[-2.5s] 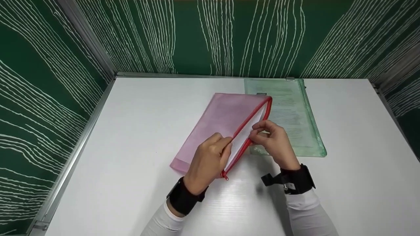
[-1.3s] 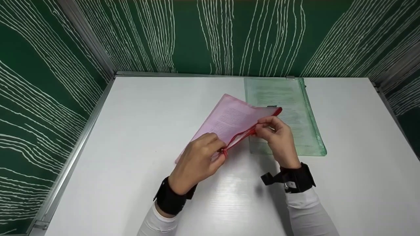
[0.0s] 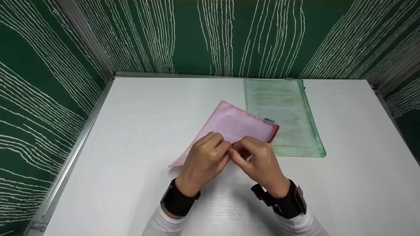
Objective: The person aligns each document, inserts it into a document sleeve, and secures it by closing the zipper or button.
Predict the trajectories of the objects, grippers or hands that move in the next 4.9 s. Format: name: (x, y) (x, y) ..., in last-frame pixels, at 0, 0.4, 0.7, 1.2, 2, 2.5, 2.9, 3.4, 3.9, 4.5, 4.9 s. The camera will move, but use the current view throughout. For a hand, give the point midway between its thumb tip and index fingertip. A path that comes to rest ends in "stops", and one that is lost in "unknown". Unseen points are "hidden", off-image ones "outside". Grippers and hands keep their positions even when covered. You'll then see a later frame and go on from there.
left hand: (233, 149) (236, 150) (242, 151) (243, 151) (243, 149) (238, 146) (237, 144) (236, 142) (234, 143) (232, 142) (230, 140)
right hand: (241, 151) (244, 152) (246, 152) (248, 152) (250, 151) (251, 149) (251, 149) (254, 146) (255, 145) stops

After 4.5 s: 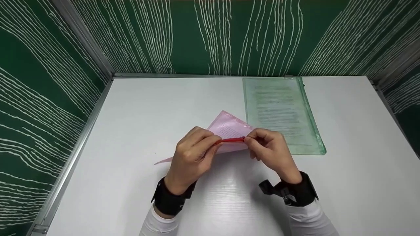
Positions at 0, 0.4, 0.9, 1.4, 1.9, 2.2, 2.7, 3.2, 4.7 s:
pink document sleeve with red zipper: (219, 136) (217, 136) (214, 137) (213, 137) (212, 138) (211, 138) (210, 139) (208, 139) (203, 139)
left hand: (230, 140) (228, 139) (224, 138) (222, 137) (221, 136) (219, 136) (218, 135) (215, 134) (205, 131)

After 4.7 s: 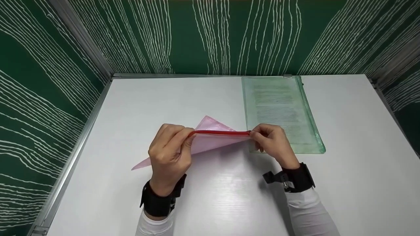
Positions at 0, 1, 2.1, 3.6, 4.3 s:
right hand: (259, 134) (262, 132) (266, 131) (271, 129) (272, 128)

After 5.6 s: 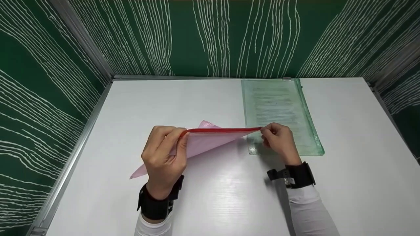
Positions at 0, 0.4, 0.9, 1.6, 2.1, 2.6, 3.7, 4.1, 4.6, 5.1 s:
pink document sleeve with red zipper: (199, 142) (201, 142) (208, 143) (221, 142) (232, 135) (244, 122) (238, 107) (225, 100) (220, 99) (217, 108)
left hand: (196, 130) (202, 133) (221, 141) (257, 163) (262, 173) (212, 128) (208, 127) (198, 122) (195, 120) (194, 120)
right hand: (270, 131) (258, 133) (245, 136) (250, 136) (263, 130) (280, 120) (279, 119) (272, 136) (267, 129) (260, 129)

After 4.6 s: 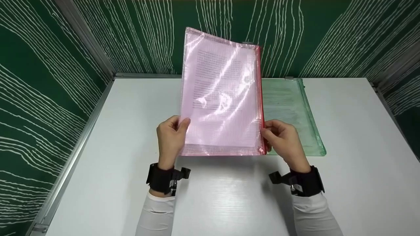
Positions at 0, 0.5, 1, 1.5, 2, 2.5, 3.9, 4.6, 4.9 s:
pink document sleeve with red zipper: (222, 98) (219, 107) (217, 112) (217, 114) stops
right hand: (269, 128) (262, 128) (258, 131) (257, 133) stops

